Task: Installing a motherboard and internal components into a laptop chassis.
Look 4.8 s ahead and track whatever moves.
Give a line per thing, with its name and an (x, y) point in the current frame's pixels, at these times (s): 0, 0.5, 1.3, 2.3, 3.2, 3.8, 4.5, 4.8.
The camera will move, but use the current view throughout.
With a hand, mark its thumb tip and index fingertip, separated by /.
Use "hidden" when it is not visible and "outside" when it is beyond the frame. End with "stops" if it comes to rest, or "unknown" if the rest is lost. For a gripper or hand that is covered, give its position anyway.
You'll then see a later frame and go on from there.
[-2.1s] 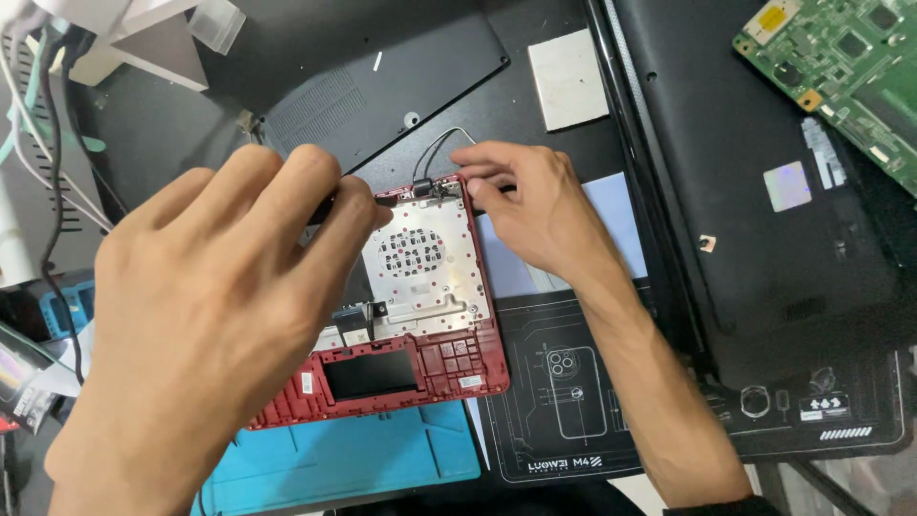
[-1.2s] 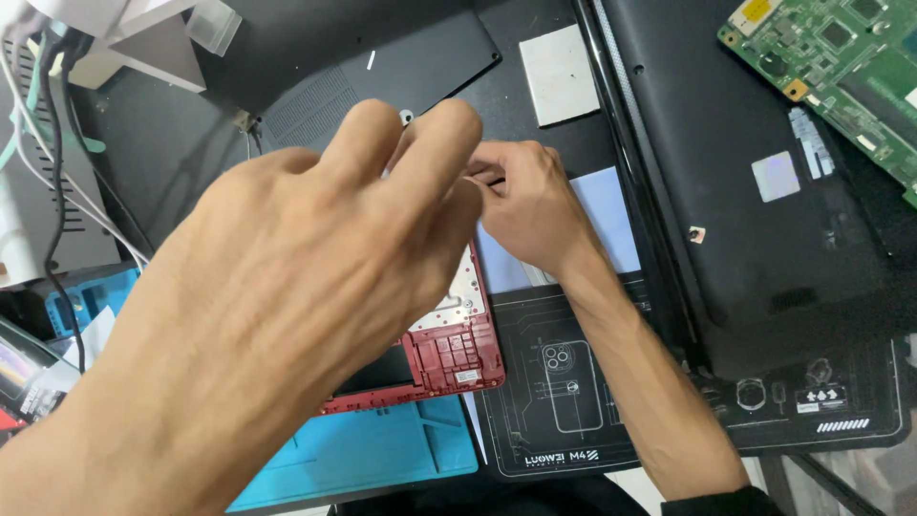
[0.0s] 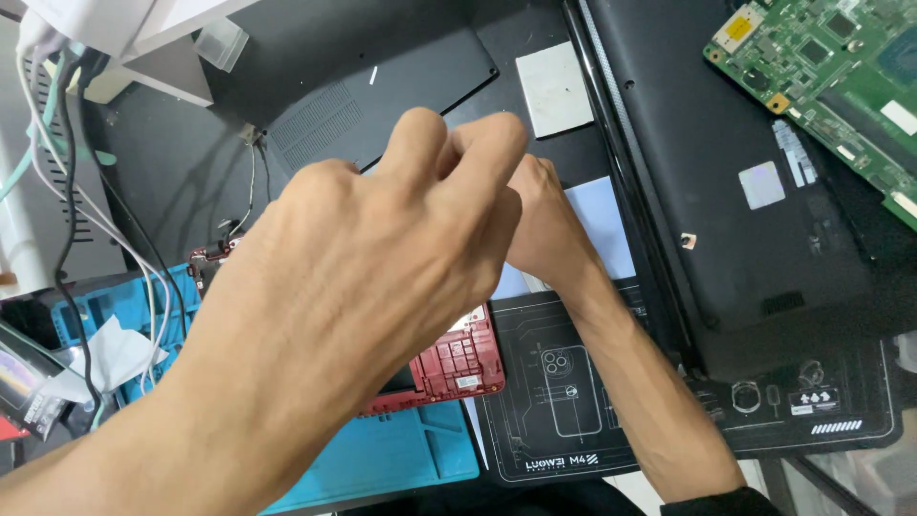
black-handled precision screwdriver: hidden hidden (281, 279) (292, 290) (300, 290) (304, 293) stops
left hand: (413, 212)/(416, 191) (368, 240)/(377, 229) (242, 281)/(234, 280) (268, 289)/(252, 278) (274, 291)/(257, 278) (276, 293)/(258, 281) (267, 299)/(249, 288) (270, 303)/(254, 293)
right hand: (457, 201)/(462, 186) (474, 189)/(470, 198) (408, 272)/(393, 238) (410, 283)/(404, 252) (409, 283)/(406, 248) (407, 285)/(407, 245) (392, 274)/(389, 252) (402, 268)/(390, 253)

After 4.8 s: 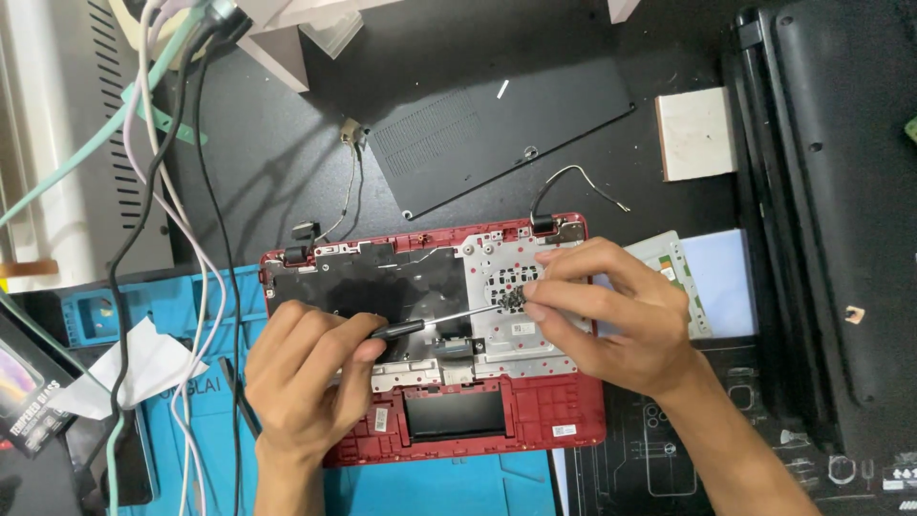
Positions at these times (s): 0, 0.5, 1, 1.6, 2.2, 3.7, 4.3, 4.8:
black-handled precision screwdriver: (418, 325) (419, 324) (379, 327) (397, 317) (522, 273) hidden hidden hidden
left hand: (377, 328)/(368, 316) (384, 330)/(372, 316) (339, 323)/(333, 317) (367, 323)/(349, 310) (467, 332)/(463, 252) (577, 303)/(600, 256) (629, 261)/(624, 251) (629, 217)/(605, 219)
right hand: (532, 305)/(535, 291) (528, 309)/(537, 299) (550, 272)/(558, 264) (548, 260)/(552, 247) (571, 231)/(573, 219) (561, 267)/(574, 233) (555, 283)/(599, 191) (556, 282)/(579, 202)

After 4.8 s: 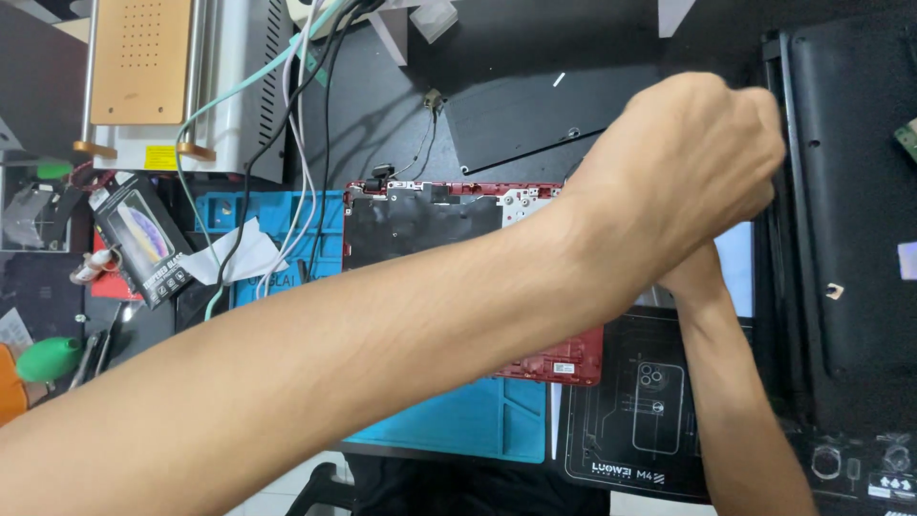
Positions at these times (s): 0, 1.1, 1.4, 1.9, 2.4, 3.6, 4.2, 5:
black-handled precision screwdriver: hidden (326, 251) (325, 301) (330, 289) (333, 284) (328, 300) stops
green laptop motherboard: (907, 139) (907, 139) (907, 139) (907, 139) (907, 139) (907, 139) outside outside
left hand: (679, 153)/(660, 154) (319, 268)/(330, 274) (328, 320)/(320, 319) (335, 307)/(322, 315) (341, 304)/(330, 299) (376, 276)/(367, 260) (492, 289)/(498, 272) (526, 294)/(531, 286)
right hand: (607, 231)/(639, 166) (609, 213)/(606, 186) (598, 222)/(605, 188) (598, 219)/(609, 188) (599, 219)/(609, 187) (645, 184)/(669, 134) outside outside

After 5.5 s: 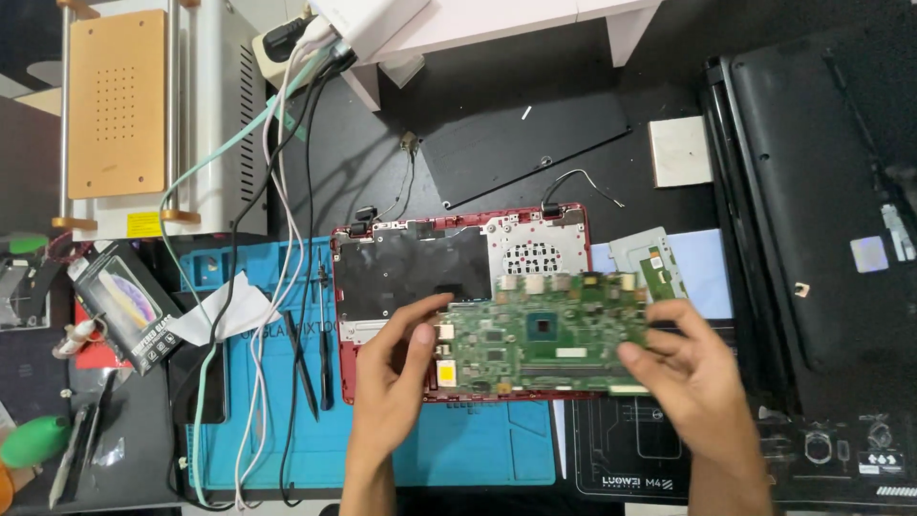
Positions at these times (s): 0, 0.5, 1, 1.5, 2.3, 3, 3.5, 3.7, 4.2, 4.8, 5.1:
green laptop motherboard: (542, 337) (469, 336) (419, 258) (409, 244) (414, 258) (415, 256) stops
left hand: (430, 326)/(445, 299) (396, 336)/(396, 312) (331, 262)/(336, 238) (333, 256)/(326, 233) (340, 260)/(335, 238) stops
right hand: (628, 351)/(633, 326) (551, 350)/(551, 318) (507, 279)/(502, 240) (506, 267)/(501, 223) (506, 284)/(496, 252) (502, 281)/(493, 258) stops

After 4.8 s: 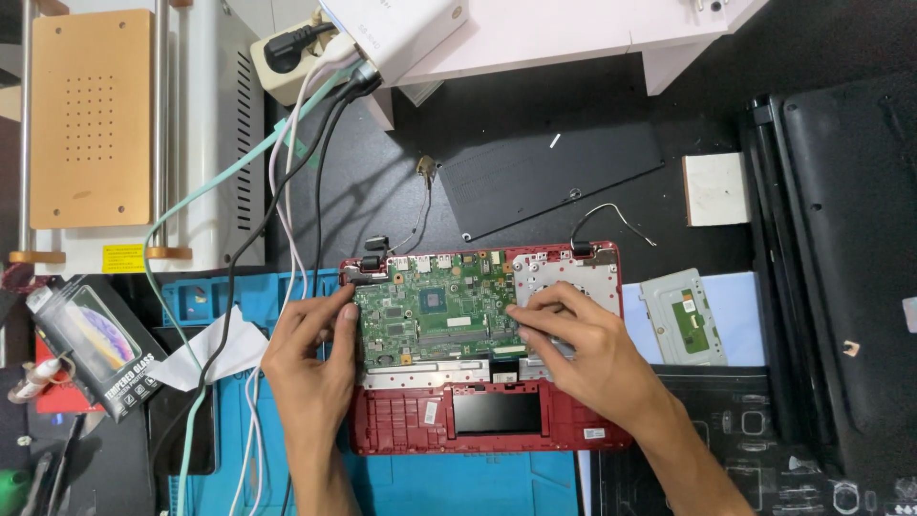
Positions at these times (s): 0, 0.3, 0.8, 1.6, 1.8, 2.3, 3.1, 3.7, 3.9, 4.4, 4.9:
left hand: (351, 310)/(345, 285) (351, 310)/(344, 287) (346, 310)/(342, 290) (331, 314)/(320, 302) (335, 323)/(326, 315) (331, 321)/(326, 317) (341, 323)/(333, 313) (345, 320)/(334, 308) (347, 322)/(332, 296) (353, 323)/(336, 298) (353, 316)/(336, 290)
right hand: (525, 339)/(509, 314) (523, 339)/(509, 314) (516, 338)/(504, 314) (518, 339)/(508, 316) (517, 339)/(508, 317) (516, 342)/(509, 320) (515, 345)/(507, 304) (521, 339)/(504, 304) (529, 354)/(504, 305) (525, 367)/(500, 310) (525, 370)/(510, 318)

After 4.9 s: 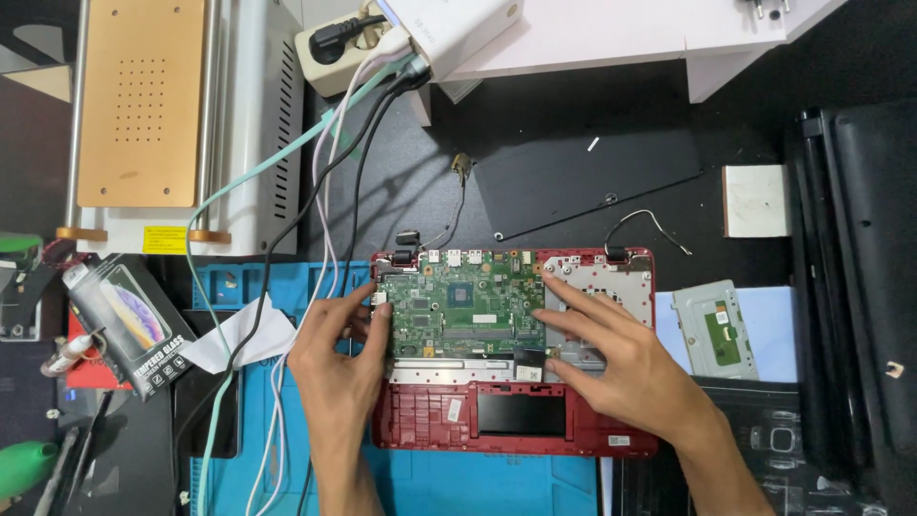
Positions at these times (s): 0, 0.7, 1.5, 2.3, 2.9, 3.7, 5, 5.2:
right hand: (553, 373)/(540, 320) (553, 367)/(542, 319) (559, 367)/(548, 341) (566, 362)/(553, 340) (564, 369)/(550, 343) stops

